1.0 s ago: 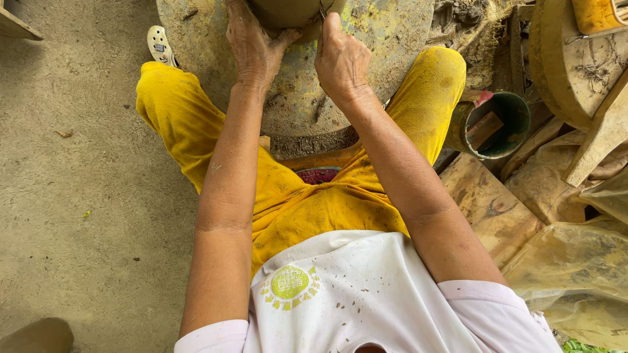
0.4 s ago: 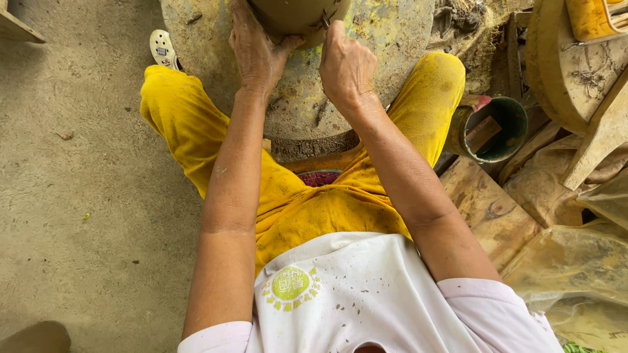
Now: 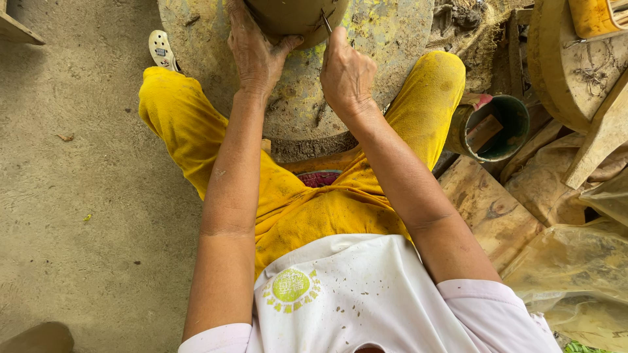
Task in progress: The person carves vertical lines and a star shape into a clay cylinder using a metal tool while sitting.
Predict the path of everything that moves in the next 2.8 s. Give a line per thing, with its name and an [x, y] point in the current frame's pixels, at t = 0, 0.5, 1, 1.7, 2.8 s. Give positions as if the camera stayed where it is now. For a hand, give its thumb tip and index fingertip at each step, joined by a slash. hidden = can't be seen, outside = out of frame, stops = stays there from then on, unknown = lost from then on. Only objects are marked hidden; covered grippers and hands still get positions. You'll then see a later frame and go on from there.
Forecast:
right hand: [335, 37]/[337, 50] [334, 32]/[329, 36] [329, 41]/[334, 52] [328, 38]/[334, 50] [331, 44]/[331, 56]

